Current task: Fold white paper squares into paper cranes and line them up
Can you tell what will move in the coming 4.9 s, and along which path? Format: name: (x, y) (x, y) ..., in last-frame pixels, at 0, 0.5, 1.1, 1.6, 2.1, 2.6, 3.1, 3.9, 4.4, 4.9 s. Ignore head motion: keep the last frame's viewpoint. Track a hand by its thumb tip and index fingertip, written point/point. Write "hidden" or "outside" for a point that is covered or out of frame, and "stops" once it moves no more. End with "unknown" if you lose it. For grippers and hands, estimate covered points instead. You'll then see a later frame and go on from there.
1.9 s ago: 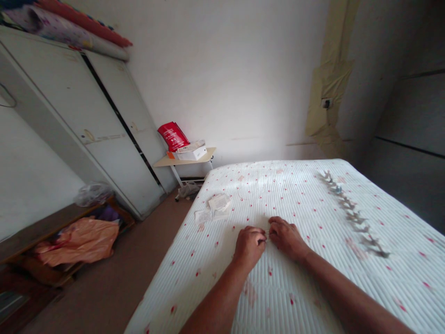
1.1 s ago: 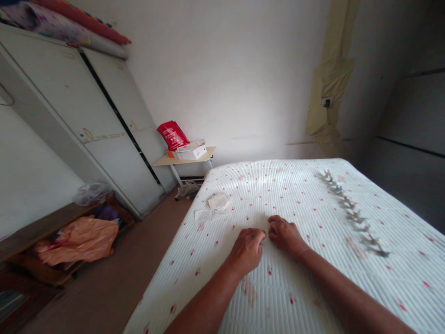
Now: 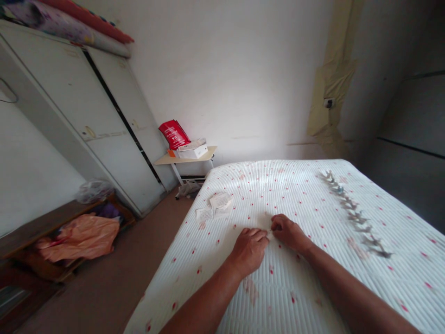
left hand: (266, 246)/(270, 244) (266, 245)/(270, 245) (266, 245)/(269, 247) (266, 246)/(269, 246) (267, 239)/(270, 238) (262, 233)/(266, 236) (260, 229)/(265, 234) (257, 226)/(259, 231) (257, 231)/(258, 235) (253, 237)/(259, 238)
right hand: (278, 232)/(274, 232) (275, 232)/(274, 232) (275, 232)/(274, 231) (277, 231)/(274, 230) (282, 235)/(267, 230) (279, 235)/(267, 226) (271, 229)/(273, 237) (277, 236)/(268, 229) (270, 235)/(266, 239) (270, 237)/(266, 240)

